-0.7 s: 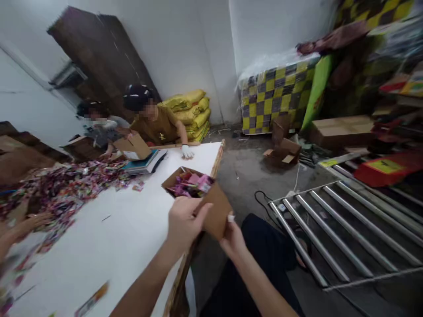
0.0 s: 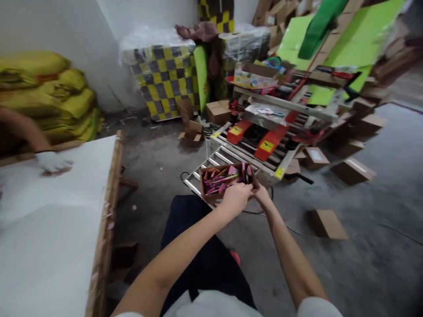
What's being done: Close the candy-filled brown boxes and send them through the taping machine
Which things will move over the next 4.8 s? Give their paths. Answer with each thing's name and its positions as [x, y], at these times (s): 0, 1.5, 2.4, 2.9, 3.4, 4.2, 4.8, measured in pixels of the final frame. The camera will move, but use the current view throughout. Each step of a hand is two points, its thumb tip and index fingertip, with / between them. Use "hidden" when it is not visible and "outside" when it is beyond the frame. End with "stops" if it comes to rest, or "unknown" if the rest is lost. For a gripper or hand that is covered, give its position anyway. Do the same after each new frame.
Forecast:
left hand: [250, 195]/[252, 192] [218, 185]/[208, 172] [213, 202]/[214, 204] [214, 203]/[216, 206] [231, 186]/[232, 190] [223, 196]/[218, 169] [226, 189]/[225, 178]
right hand: [247, 184]/[250, 187] [234, 186]/[231, 174] [240, 198]/[242, 199] [241, 198]/[243, 200] [238, 193]/[240, 195] [232, 185]/[232, 181] [227, 183]/[227, 185]

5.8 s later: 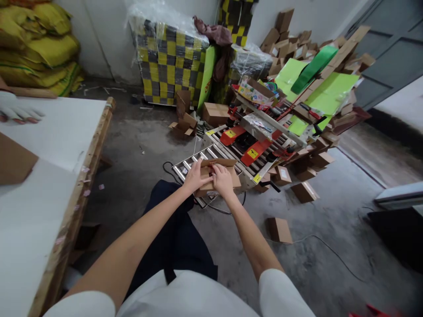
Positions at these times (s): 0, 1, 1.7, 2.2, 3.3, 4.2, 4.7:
brown cardboard candy box: [15, 160] [15, 160] [15, 160] [15, 160] [15, 160] outside outside
left hand: [211, 178]/[202, 158] [209, 176]/[205, 174] [216, 175]/[211, 164] [199, 165]/[199, 169] [107, 190]/[109, 187] outside outside
right hand: [214, 174]/[211, 166] [216, 180]/[216, 176] [222, 170]/[231, 162] [207, 183]/[211, 168] [195, 202]/[193, 199] [186, 207]/[186, 206] [72, 218]/[44, 235]

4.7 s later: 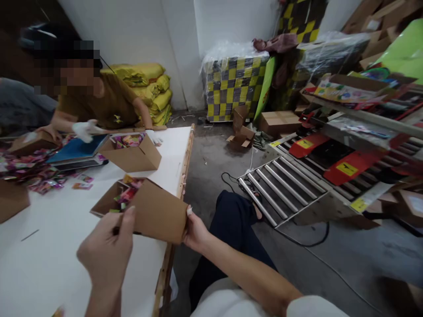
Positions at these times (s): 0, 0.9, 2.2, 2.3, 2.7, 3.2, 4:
brown cardboard candy box: [142, 209] [267, 183] [278, 186] [280, 185] [277, 187] [281, 187] [286, 192]
left hand: [127, 211]/[126, 225] [310, 197]/[308, 200] [281, 185]/[274, 176] [280, 183]/[270, 168] [280, 182]/[270, 166] [280, 186]/[268, 169] [284, 201]/[281, 201]
right hand: [184, 205]/[172, 213] [312, 184]/[299, 189] [297, 190]/[296, 191] [295, 190]/[296, 189] [294, 189]/[288, 176] [296, 182]/[292, 173] [310, 181]/[321, 177]

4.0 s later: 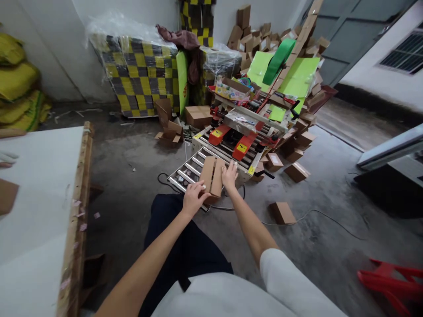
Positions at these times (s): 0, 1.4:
brown cardboard candy box: [7, 195] outside
left hand: [207, 190]/[205, 190] outside
right hand: [223, 166]/[230, 160] [212, 190]/[211, 185]

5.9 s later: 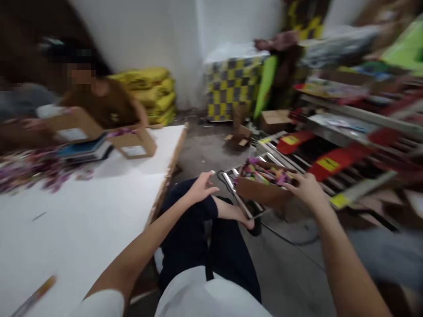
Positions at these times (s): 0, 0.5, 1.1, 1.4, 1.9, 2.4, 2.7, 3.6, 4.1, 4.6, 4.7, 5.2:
brown cardboard candy box: [264, 184] [266, 176] [264, 177] [259, 177] [259, 178] [260, 179] [259, 179] [258, 184] [266, 179] [284, 183] [284, 181] [275, 175]
left hand: [218, 190]/[215, 175] [244, 177]/[247, 169] [237, 180]/[243, 179] [234, 174]/[235, 180] [255, 178]/[254, 178] [255, 175]/[256, 180] [254, 175]/[254, 172] [254, 176]/[247, 177] [255, 174]/[253, 173] [271, 178]/[269, 180] [272, 172]/[273, 178] [257, 170]/[258, 168]
right hand: [285, 182]/[289, 175] [278, 186]/[279, 177] [265, 181]/[264, 179] [261, 183]/[263, 178] [261, 184]/[263, 179] [266, 187]/[266, 182] [268, 186]/[268, 177] [265, 181]/[263, 180] [237, 186]/[253, 170] [280, 205]/[287, 187] [278, 205]/[288, 188] [259, 190]/[267, 171]

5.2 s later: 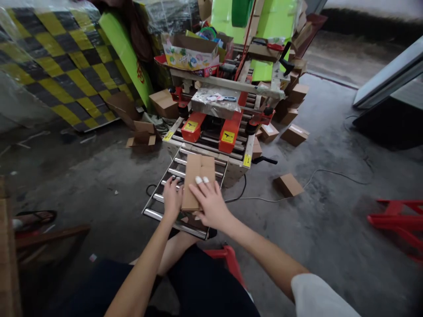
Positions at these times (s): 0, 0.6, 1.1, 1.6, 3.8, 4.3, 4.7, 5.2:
brown cardboard candy box: [199, 181] [207, 131] hidden hidden hidden hidden hidden hidden
brown cardboard candy box: outside outside outside outside hidden hidden [188, 199] [194, 195]
right hand: [195, 214]/[189, 188] [194, 165]/[193, 144] unknown

